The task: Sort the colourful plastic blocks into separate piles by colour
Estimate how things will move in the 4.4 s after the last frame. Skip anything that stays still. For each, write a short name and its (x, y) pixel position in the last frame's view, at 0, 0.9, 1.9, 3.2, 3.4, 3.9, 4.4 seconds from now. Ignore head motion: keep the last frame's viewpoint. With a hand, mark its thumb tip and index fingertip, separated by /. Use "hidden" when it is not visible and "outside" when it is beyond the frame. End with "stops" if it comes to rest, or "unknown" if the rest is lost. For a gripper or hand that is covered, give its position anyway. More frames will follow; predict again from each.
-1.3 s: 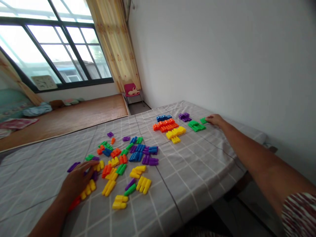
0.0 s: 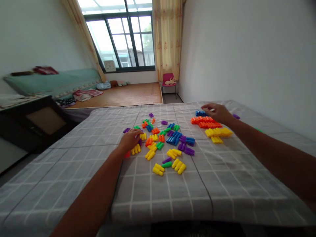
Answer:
green plastic block: (176, 128) (185, 127) (255, 130) hidden hidden hidden hidden
green plastic block: (162, 133) (162, 133) (162, 133) (188, 118) (233, 107) (251, 127) hidden
left hand: (140, 136)/(144, 135) (141, 137)/(144, 135) (141, 136)/(143, 135) (146, 138)/(147, 140) stops
right hand: (204, 112)/(201, 110) (186, 128)/(187, 127) (257, 126)/(259, 130) (189, 122)/(187, 116) (230, 111)/(231, 109) (249, 126)/(252, 126) (247, 116)/(245, 117)

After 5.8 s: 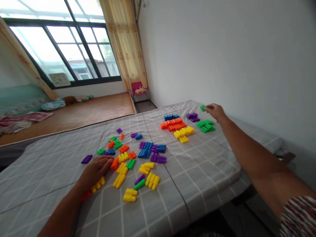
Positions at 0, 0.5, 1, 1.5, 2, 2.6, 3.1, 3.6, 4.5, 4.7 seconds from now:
green plastic block: (203, 108) (210, 121) hidden hidden hidden hidden hidden hidden hidden hidden
green plastic block: (114, 139) (114, 139) (114, 139) (114, 139) (115, 142) (131, 138) (135, 135) (139, 133) (215, 124) (213, 126)
left hand: (113, 162)/(115, 162) (112, 162)/(114, 160) (113, 163)/(115, 163) (90, 162)/(97, 157) (92, 165)/(100, 160) (95, 164)/(102, 160) stops
right hand: (202, 110)/(204, 110) (212, 117)/(213, 115) (220, 112)/(217, 113) (142, 138)/(140, 138) (120, 154)/(110, 141) (130, 147)/(126, 146) (134, 142)/(130, 142) (139, 137)/(137, 132) (218, 125)/(220, 126) (221, 123)/(221, 124)

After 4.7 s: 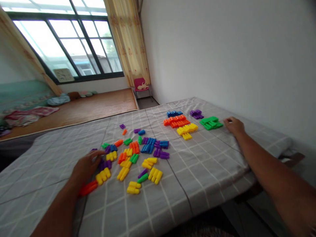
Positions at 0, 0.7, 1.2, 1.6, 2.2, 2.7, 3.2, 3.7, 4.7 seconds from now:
green plastic block: (140, 140) (140, 140) (177, 118) hidden hidden hidden hidden hidden hidden
green plastic block: (128, 142) (128, 142) (128, 142) (128, 142) (128, 142) (128, 142) (128, 143) (162, 121) (222, 123)
left hand: (102, 156)/(106, 153) (107, 157)/(111, 156) (107, 157)/(110, 155) (106, 156)/(109, 155) (107, 156)/(109, 155) (97, 152)/(101, 148) (88, 152)/(93, 148) (94, 152)/(98, 150) (112, 150)/(114, 149)
right hand: (226, 121)/(226, 122) (145, 141)/(136, 143) (179, 120)/(177, 117) unknown

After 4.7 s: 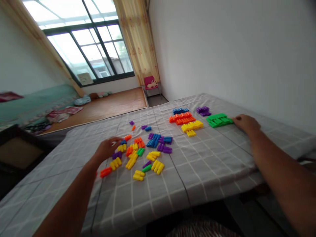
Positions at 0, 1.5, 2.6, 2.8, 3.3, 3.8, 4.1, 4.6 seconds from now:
blue plastic block: (156, 137) (158, 129) (170, 112) (170, 114) hidden hidden hidden hidden
blue plastic block: (153, 144) (153, 144) (153, 144) (153, 144) (153, 144) (149, 137) (152, 136) (152, 136)
left hand: (120, 143)/(122, 142) (155, 126)/(156, 126) (168, 116)/(170, 113) (169, 114)/(169, 110) (150, 142)/(157, 136) (149, 139)/(151, 135) (152, 136)/(149, 132) (146, 129)/(148, 126)
right hand: (234, 114)/(235, 117) (168, 134)/(166, 134) (165, 146)/(163, 146) (167, 136)/(164, 137) (169, 132)/(166, 132) (167, 143)/(165, 139) (166, 141)/(163, 137) (168, 135)/(165, 134)

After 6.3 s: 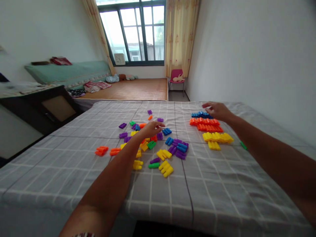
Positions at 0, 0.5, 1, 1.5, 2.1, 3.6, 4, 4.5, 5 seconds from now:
blue plastic block: (167, 132) (164, 124) (184, 111) (194, 114) (197, 115) hidden hidden hidden hidden
blue plastic block: (169, 141) (169, 141) (169, 141) (169, 141) (169, 141) (185, 113) (193, 109) stops
blue plastic block: (182, 148) (182, 148) (182, 148) (182, 148) (182, 148) (217, 102) (213, 109) (210, 111) (211, 112)
left hand: (163, 129)/(166, 128) (160, 128)/(167, 121) (180, 115)/(182, 111) (191, 117)/(193, 113) (161, 135)/(165, 134) (187, 116)/(187, 112) (193, 113)/(196, 108) (195, 114)/(198, 108) (193, 115)/(198, 110)
right hand: (206, 112)/(202, 108) (174, 133)/(170, 131) (176, 137)/(174, 138) (175, 137)/(176, 139) (179, 137)/(175, 137) (213, 105)/(214, 104) (213, 113)/(210, 108) stops

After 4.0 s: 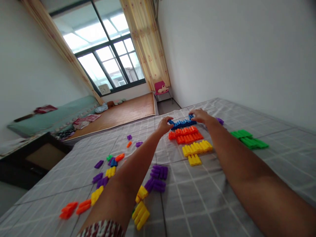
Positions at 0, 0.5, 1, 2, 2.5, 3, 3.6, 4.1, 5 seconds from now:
blue plastic block: (114, 163) (114, 163) (114, 163) (114, 163) (121, 158) (137, 158) (152, 139) (163, 124) (182, 121)
left hand: (172, 126)/(173, 120) (175, 126)/(177, 119) (174, 128)/(178, 121) (94, 186)/(102, 177) (123, 163)/(126, 154) (132, 162)/(136, 155) (140, 158)/(140, 155) (165, 128)/(165, 124) (185, 123)/(183, 117)
right hand: (192, 120)/(189, 116) (191, 121)/(186, 119) (192, 122)/(187, 117) (156, 174)/(151, 169) (157, 177)/(153, 169) (145, 175)/(142, 174) (150, 174)/(147, 174) (163, 169)/(159, 166) (173, 176)/(164, 172)

